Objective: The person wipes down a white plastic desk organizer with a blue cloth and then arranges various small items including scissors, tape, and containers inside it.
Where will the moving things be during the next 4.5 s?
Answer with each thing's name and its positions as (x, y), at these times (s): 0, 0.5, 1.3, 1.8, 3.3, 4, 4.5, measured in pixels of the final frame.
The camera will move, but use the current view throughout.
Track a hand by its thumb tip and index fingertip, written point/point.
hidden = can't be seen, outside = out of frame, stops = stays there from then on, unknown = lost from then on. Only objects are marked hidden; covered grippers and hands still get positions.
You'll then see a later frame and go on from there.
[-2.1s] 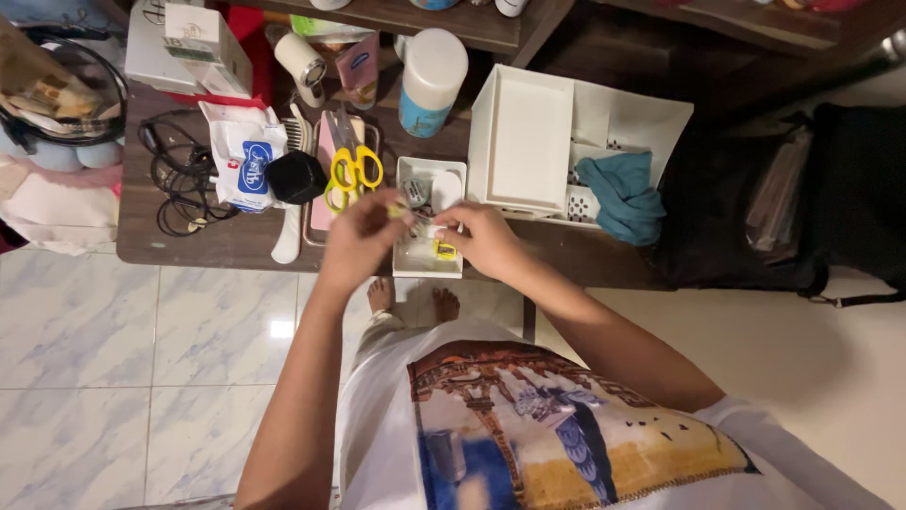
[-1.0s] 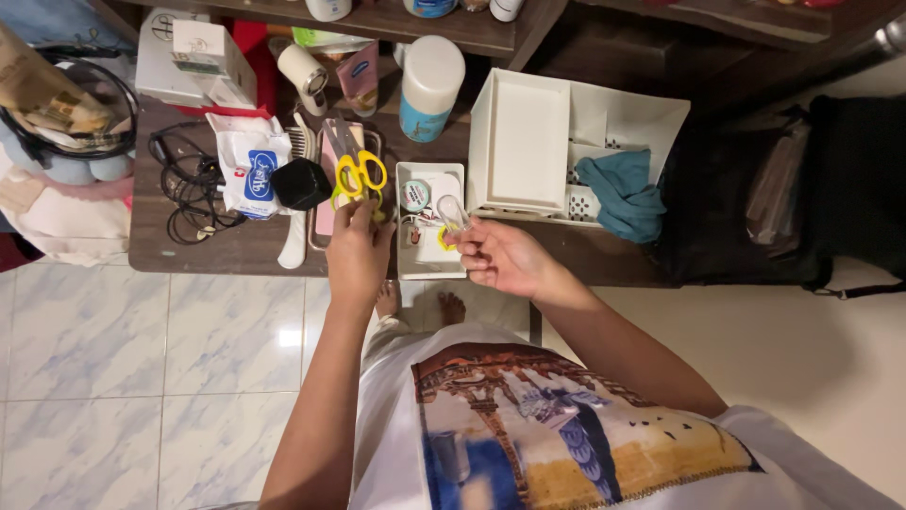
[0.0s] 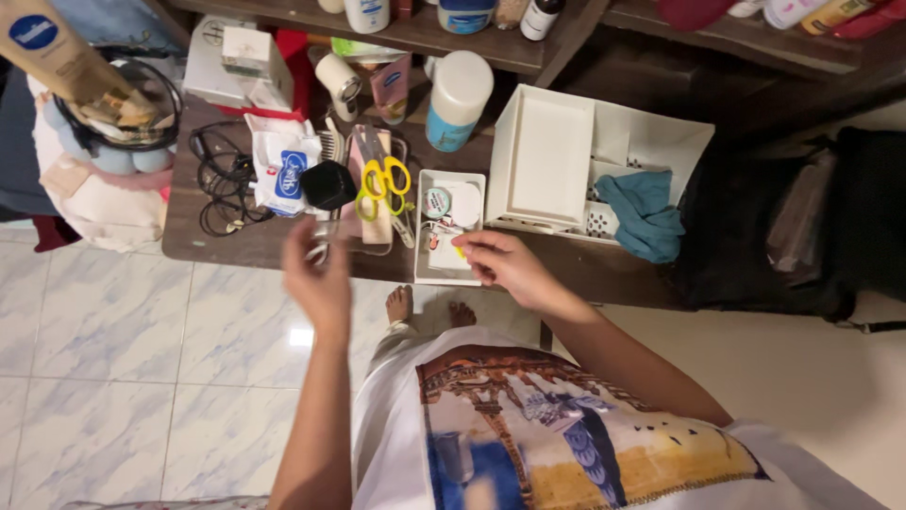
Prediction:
small round teal jar with white lid: (437, 203) (437, 203) (437, 203) (437, 203) (474, 261) stops
yellow pencil sharpener: (462, 249) (467, 245) (461, 269) stops
small clear plastic cap: (317, 252) (285, 244) stops
left hand: (340, 237)/(312, 221) (310, 242)/(259, 228) (428, 229)/(422, 216) (427, 252)/(421, 255) (428, 238)/(429, 224) (439, 234)/(432, 220) (431, 229)/(425, 226)
right hand: (470, 252)/(455, 247) (481, 243)/(474, 238) (465, 268)/(470, 257) (456, 235)/(447, 216) (466, 273)/(475, 240) (475, 277)/(484, 244) (483, 272)/(481, 245)

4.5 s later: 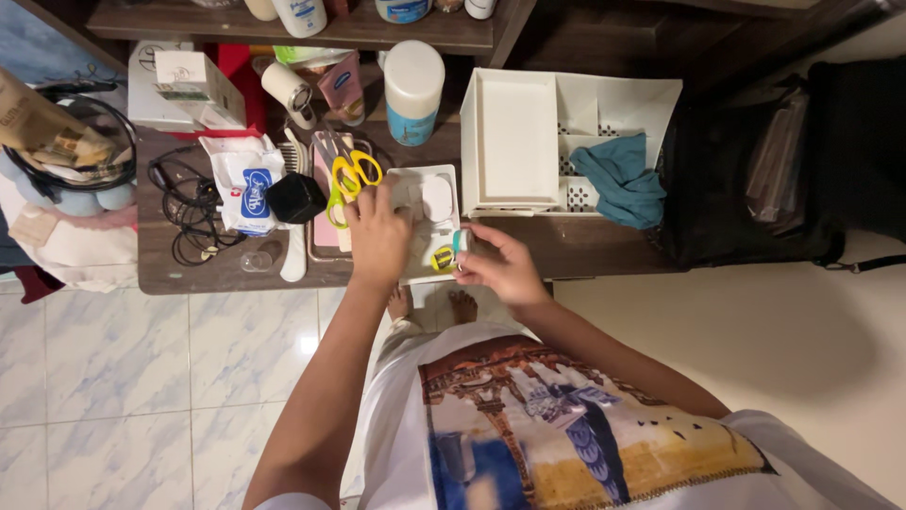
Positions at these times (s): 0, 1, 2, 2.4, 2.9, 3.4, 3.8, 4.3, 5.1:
white earbud case: (437, 197) (438, 193) (367, 247) (376, 249) (423, 255) (461, 254) (473, 263) (476, 256) (472, 239)
small round teal jar with white lid: (460, 246) (475, 239) (476, 237) (486, 239) stops
left hand: (408, 220)/(401, 218) (433, 217)/(427, 182) (370, 270)/(358, 228) (382, 276)/(372, 228) (430, 276)/(419, 248) (463, 278)/(451, 242) (471, 281)/(454, 250) (468, 268)/(461, 256) (471, 246)/(459, 227)
right hand: (465, 257)/(461, 230) (489, 232)/(473, 233) (492, 228)/(472, 228) (477, 256)/(494, 218) (471, 281)/(487, 233) (471, 263)/(461, 230) (482, 275)/(472, 239) (485, 270)/(476, 234) (487, 243)/(473, 219)

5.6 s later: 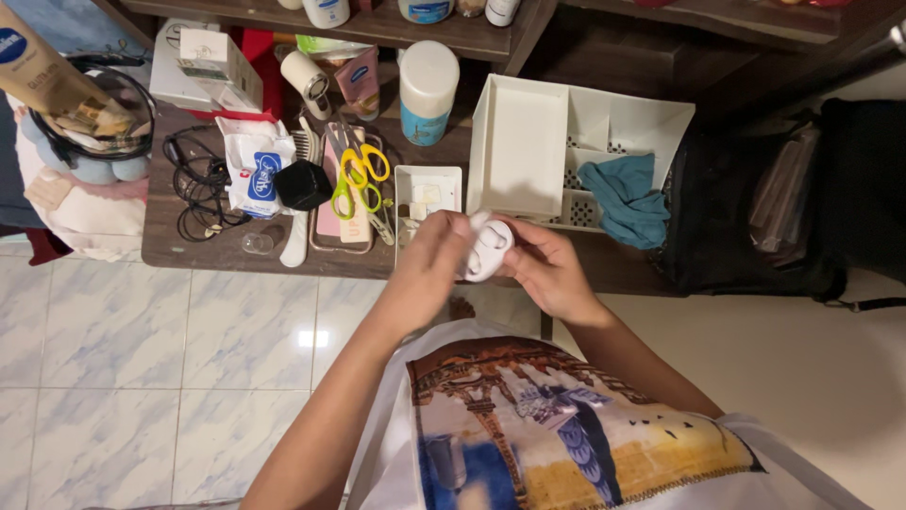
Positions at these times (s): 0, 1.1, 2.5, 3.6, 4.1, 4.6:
white earbud case: (487, 248) hidden (330, 251) (322, 252) (342, 248) (347, 246)
blue cloth: (627, 198) (536, 190) (617, 178) stops
small cream packets: (426, 198) (426, 198) (426, 198) (420, 213) (426, 229) hidden
left hand: (468, 233)/(464, 230) (497, 204)/(528, 199) (334, 247)/(322, 236) (328, 249)/(321, 231) (348, 246)/(341, 228) (354, 243)/(346, 225)
right hand: (509, 252)/(493, 219) (530, 242)/(508, 227) (571, 196)/(572, 183) (423, 220)/(414, 200) (425, 236)/(426, 224) (425, 242)/(423, 228)

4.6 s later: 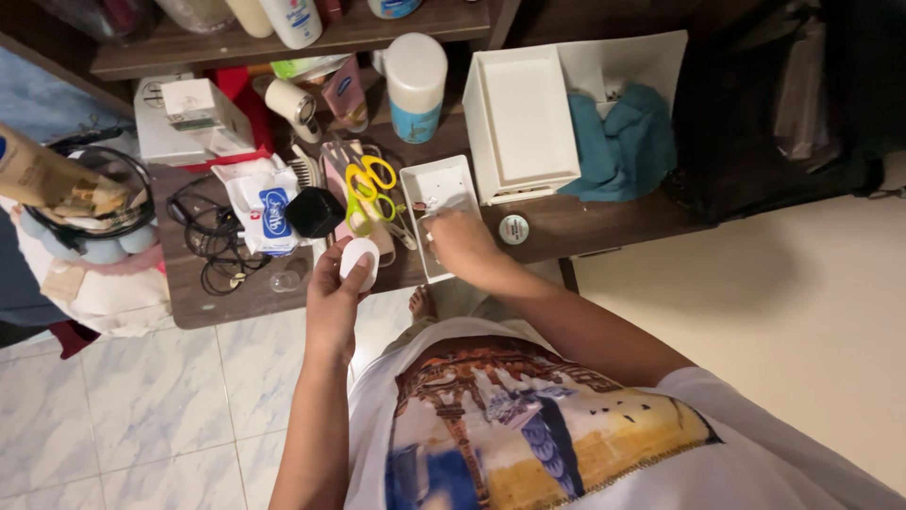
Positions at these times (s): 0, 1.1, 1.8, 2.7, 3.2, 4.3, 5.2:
white earbud case: (360, 264) (366, 235) (359, 241) (356, 264) (494, 130) (502, 102) (502, 102)
yellow pencil sharpener: (456, 258) (456, 258) (456, 258) (456, 258) (456, 258) (456, 258) (485, 199)
short white cable with charm: hidden hidden hidden hidden hidden (425, 222) (539, 87)
small cream packets: hidden (427, 238) (428, 215) (428, 208) (556, 149) (522, 143) (522, 143)
left hand: (366, 259)/(355, 242) (372, 233)/(360, 209) (366, 238)/(355, 215) (363, 264)/(350, 241) (490, 145)/(481, 109) (399, 235)/(396, 225) (430, 245)/(432, 240)
right hand: (435, 245)/(430, 231) (430, 246)/(426, 234) (426, 225)/(426, 204) (424, 211)/(429, 199) (548, 155)/(558, 136) (442, 217)/(439, 211) (563, 117)/(575, 104)

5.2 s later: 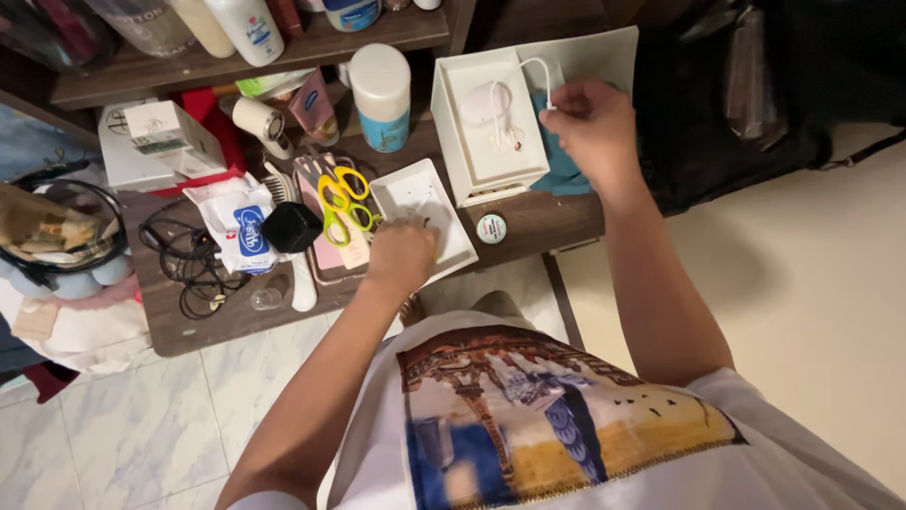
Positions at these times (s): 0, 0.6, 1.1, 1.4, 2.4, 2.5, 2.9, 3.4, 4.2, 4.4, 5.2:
yellow pencil sharpener: (475, 197) (493, 148) (482, 160) stops
short white cable with charm: (518, 88) (512, 103) (499, 127) stops
tiny black hair clip: (410, 228) (410, 228) (410, 228) (410, 228) (410, 228) (410, 228) (410, 228) (456, 198) (513, 159) (511, 157) (513, 170)
small brown coin: (395, 222) (395, 222) (395, 222) (395, 222) (395, 222) (395, 222) (395, 222) (422, 200) (472, 158) (460, 167) (387, 259)
left hand: (423, 249)/(425, 244) (501, 173)/(500, 129) (376, 196)/(380, 185) (356, 219)/(356, 211) (412, 198)/(409, 180) (391, 196)/(386, 176) (379, 210)/(379, 203) (395, 219)/(385, 212) (468, 164)/(461, 152) (450, 171)/(446, 158) (385, 262)/(383, 254)
right hand: (543, 116)/(554, 103) (530, 89)/(537, 79) (440, 202)/(421, 193) (426, 214)/(426, 212) (474, 189)/(465, 174) (512, 149)/(513, 138) (491, 167)/(491, 158) (428, 221)/(427, 223) (517, 173)/(526, 159) (518, 161)/(517, 150) (427, 249)/(429, 243)

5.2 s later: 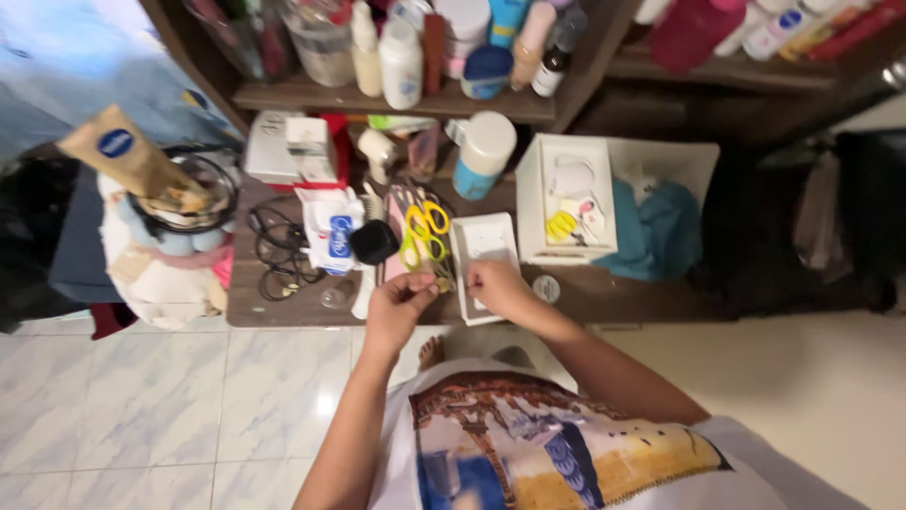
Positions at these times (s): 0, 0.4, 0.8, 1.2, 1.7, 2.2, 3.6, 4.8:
small brown coin: (436, 288) (429, 258) hidden hidden hidden hidden hidden hidden
left hand: (433, 291)/(432, 283) (430, 266)/(430, 257) (412, 254)/(409, 242) (200, 3)/outside (259, 39)/(261, 37) (459, 248)/(460, 246) (437, 258)/(437, 259) (402, 277)/(405, 281)
right hand: (469, 288)/(472, 283) (445, 264)/(443, 251) (439, 248)/(430, 243) (463, 250)/(456, 242) (492, 251)/(485, 242) (510, 265)/(509, 257) (474, 249)/(484, 228) (467, 250)/(461, 244)

